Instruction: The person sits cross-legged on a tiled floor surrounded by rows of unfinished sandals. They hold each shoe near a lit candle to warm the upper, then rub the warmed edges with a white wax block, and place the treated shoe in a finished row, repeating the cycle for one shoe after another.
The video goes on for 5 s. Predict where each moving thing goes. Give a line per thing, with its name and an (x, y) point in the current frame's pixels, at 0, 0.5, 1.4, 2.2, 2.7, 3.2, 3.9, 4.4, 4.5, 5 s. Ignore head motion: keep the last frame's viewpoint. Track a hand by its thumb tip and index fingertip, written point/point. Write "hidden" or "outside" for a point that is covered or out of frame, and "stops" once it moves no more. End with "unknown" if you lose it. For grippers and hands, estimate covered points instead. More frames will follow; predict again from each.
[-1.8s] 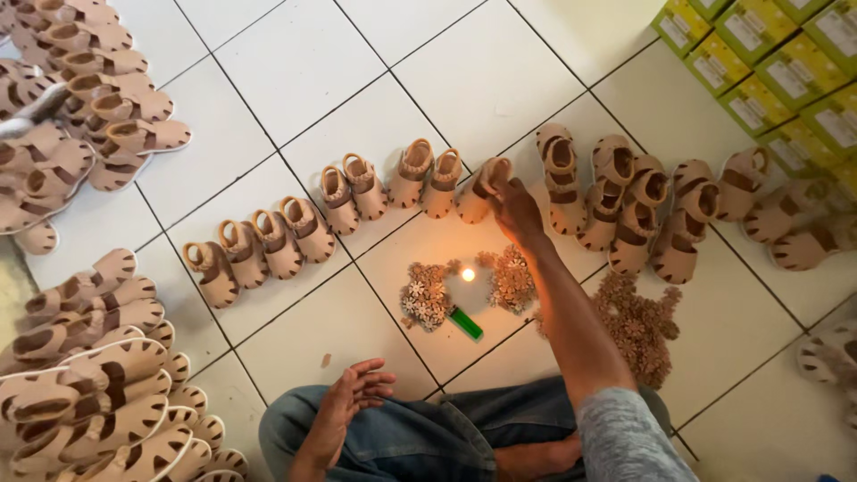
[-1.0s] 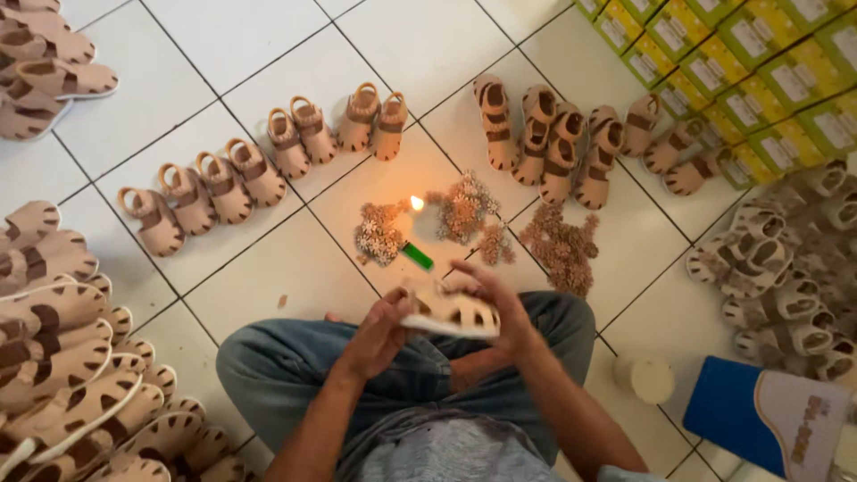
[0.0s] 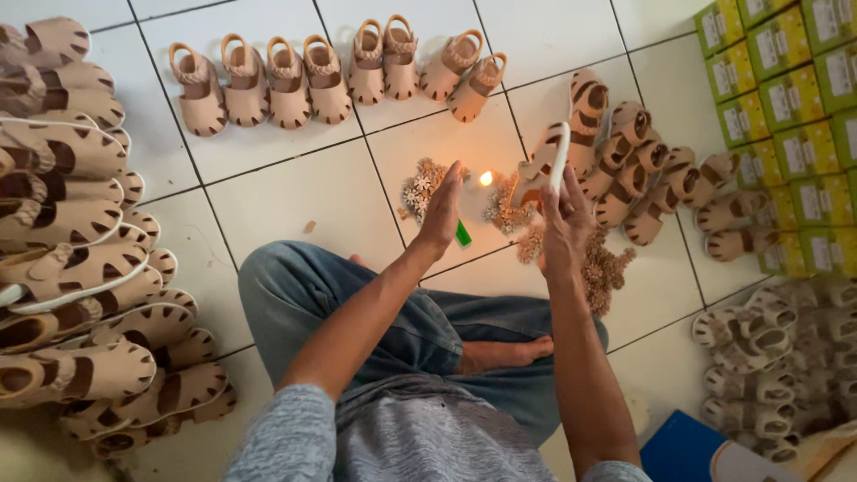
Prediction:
small beige sandal: (546, 166) (510, 144) (509, 143) (542, 224) (489, 161) (502, 186) (500, 248) (507, 240) stops
left hand: (456, 176)/(459, 159) (456, 172)/(465, 156) (455, 175)/(464, 159) (499, 223)/(515, 228) (470, 234)/(482, 251) (459, 215)/(477, 229) (497, 240)/(500, 218) (486, 227)/(497, 202) (491, 232)/(499, 203) (488, 237)/(494, 210)
right hand: (546, 189)/(567, 166) (506, 167)/(530, 145) (505, 168)/(529, 143) (578, 232)/(552, 210) (484, 148)/(512, 156) (509, 164)/(514, 185) (524, 233)/(518, 251) (518, 239)/(508, 219) (521, 236)/(517, 212) (514, 242)/(514, 229)

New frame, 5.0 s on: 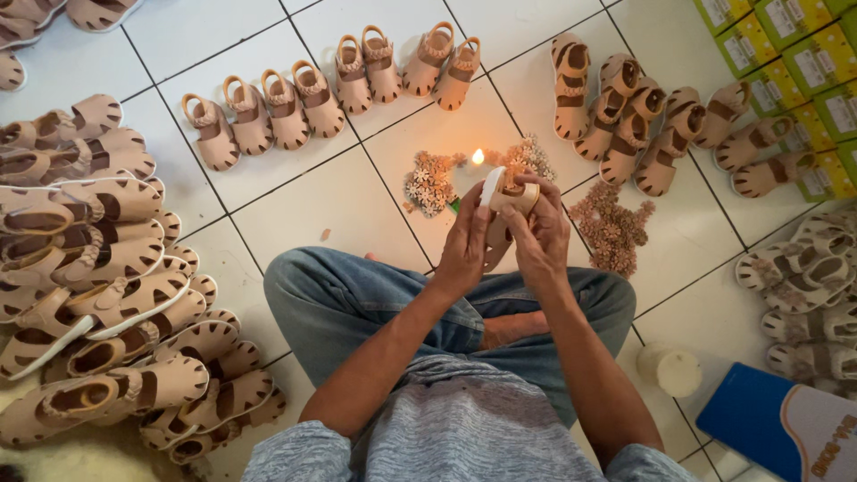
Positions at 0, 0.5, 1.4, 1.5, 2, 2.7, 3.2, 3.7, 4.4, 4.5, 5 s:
small beige sandal: (503, 210) (487, 283) (469, 363) (472, 365) (614, 215) (509, 224) (543, 183) (534, 191) stops
small beige sandal: (458, 74) (458, 74) (458, 74) (458, 74) (458, 74) (458, 74) (458, 74) (464, 70) (487, 189) (489, 195) (551, 170)
left hand: (481, 208)/(487, 184) (451, 206)/(521, 246) (457, 268)/(497, 293) (462, 283)/(498, 311) (590, 197)/(600, 193) (488, 213)/(503, 204) (436, 147)/(428, 130) (469, 74)/(482, 31) (448, 167)/(463, 178) (453, 182)/(467, 192) (446, 163)/(458, 155)
right hand: (507, 208)/(507, 198) (511, 264)/(497, 224) (488, 338)/(477, 309) (484, 338)/(477, 310) (639, 232)/(646, 209) (493, 252)/(514, 230) (527, 205)/(546, 197) (545, 222)/(567, 203) (498, 205)/(496, 182) (506, 211)/(494, 191) (555, 188)/(576, 168)

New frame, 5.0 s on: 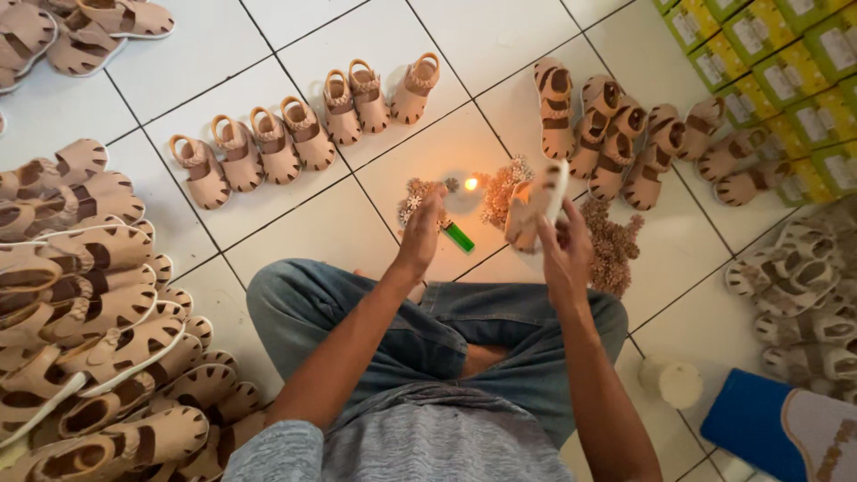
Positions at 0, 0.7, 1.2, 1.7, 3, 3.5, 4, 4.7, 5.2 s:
small beige sandal: (538, 201) (510, 154) (505, 163) (494, 207) (507, 183) (493, 206) (473, 249) (489, 238) (475, 283)
left hand: (434, 199)/(445, 188) (434, 190)/(444, 175) (433, 193)/(443, 179) (440, 193)/(442, 178) (472, 242)/(490, 258) (450, 223)/(480, 229) (464, 237)/(473, 219) (465, 228)/(471, 198) (452, 225)/(501, 253)
right hand: (544, 220)/(562, 198) (509, 163)/(532, 143) (499, 174)/(524, 152) (510, 202)/(509, 199) (521, 180)/(528, 186) (516, 202)/(498, 208) (493, 235)/(495, 231) (492, 235)/(488, 212) (549, 240)/(540, 229)

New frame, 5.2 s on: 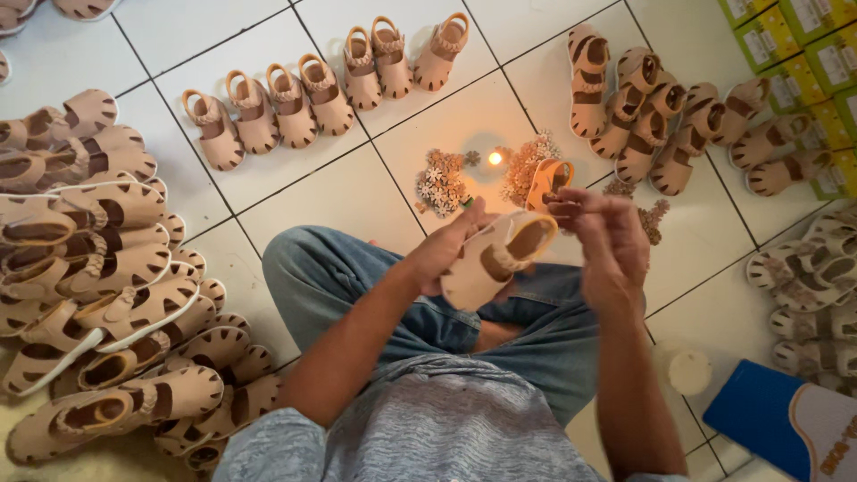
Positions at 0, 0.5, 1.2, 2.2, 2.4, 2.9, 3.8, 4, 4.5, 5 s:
small beige sandal: (548, 185) (548, 185) (548, 185) (556, 194) (548, 205) (512, 258) (538, 63) (547, 45) stops
small beige sandal: (495, 260) (485, 292) (463, 309) (433, 224) (437, 225) (447, 256) (545, 124) (544, 105) (548, 97) (548, 97)
small beige sandal: (441, 52) (441, 52) (441, 52) (441, 52) (441, 52) (441, 52) (441, 52) (441, 52) (441, 52) (483, 190)
left hand: (476, 199)/(524, 231) (481, 215)/(534, 263) (468, 255)/(498, 294) (404, 207)/(430, 217) (410, 199)/(436, 217) (444, 219)/(473, 229) (419, 176)/(422, 171) (439, 131)/(431, 108) (448, 62)/(438, 66) (457, 184)/(469, 190)
right hand: (582, 221)/(573, 208) (511, 286)/(496, 246) (494, 311)/(487, 268) (533, 212)/(564, 200) (537, 237)/(558, 197) (523, 287)/(515, 230) (538, 102)/(556, 92) (537, 86)/(559, 54) (585, 177)/(591, 165) (481, 238)/(506, 196)

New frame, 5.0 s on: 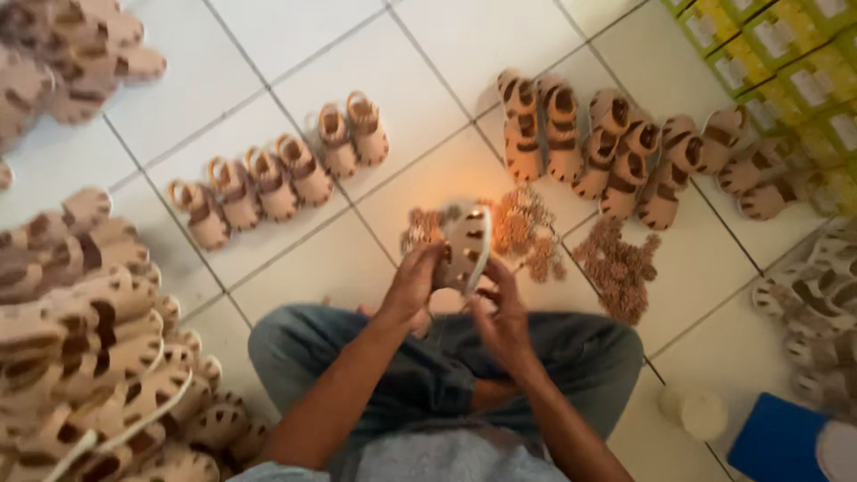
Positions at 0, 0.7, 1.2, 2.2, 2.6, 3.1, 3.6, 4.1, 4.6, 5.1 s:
small beige sandal: (463, 249) (519, 183) (509, 194) (515, 265) (538, 245) (499, 205) (497, 203) (476, 281) (476, 289) (480, 277)
left hand: (437, 245)/(451, 248) (436, 216)/(447, 202) (448, 221)/(455, 204) (471, 231)/(486, 223) (504, 263)/(525, 272) (466, 258)/(486, 270) (457, 257)/(480, 269) (441, 260)/(480, 260) (461, 280)/(468, 247) (459, 279)/(460, 241)
right hand: (464, 301)/(485, 257) (529, 199)/(543, 175) (517, 212)/(529, 187) (565, 247)/(523, 250) (556, 242)/(536, 234) (519, 195)/(520, 205) (516, 197)/(515, 202) (526, 266)/(522, 255) (505, 285)/(498, 274) (487, 280)/(484, 262)

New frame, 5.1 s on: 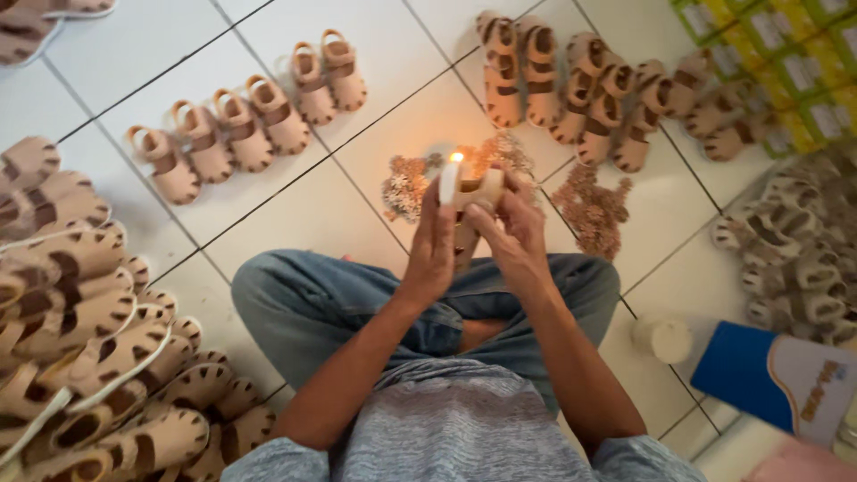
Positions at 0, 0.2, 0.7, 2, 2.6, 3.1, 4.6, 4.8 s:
small beige sandal: (467, 208) (467, 205) (465, 213) (396, 237) (348, 192) stops
small beige sandal: (343, 71) (343, 71) (343, 71) (343, 71) (343, 71) (385, 91) (484, 153) (483, 164)
left hand: (447, 210)/(446, 175) (441, 212)/(440, 182) (444, 211)/(446, 185) (382, 206)/(400, 222) (356, 121)/(334, 82) (394, 136)/(381, 106) (435, 167)/(430, 145) (434, 169)/(430, 148)
right hand: (474, 211)/(470, 194) (468, 214)/(467, 197) (468, 215)/(466, 197) (498, 226)/(497, 190) (493, 259)/(490, 234) (480, 246)/(476, 227) (497, 159)/(502, 134) (496, 167)/(500, 145)

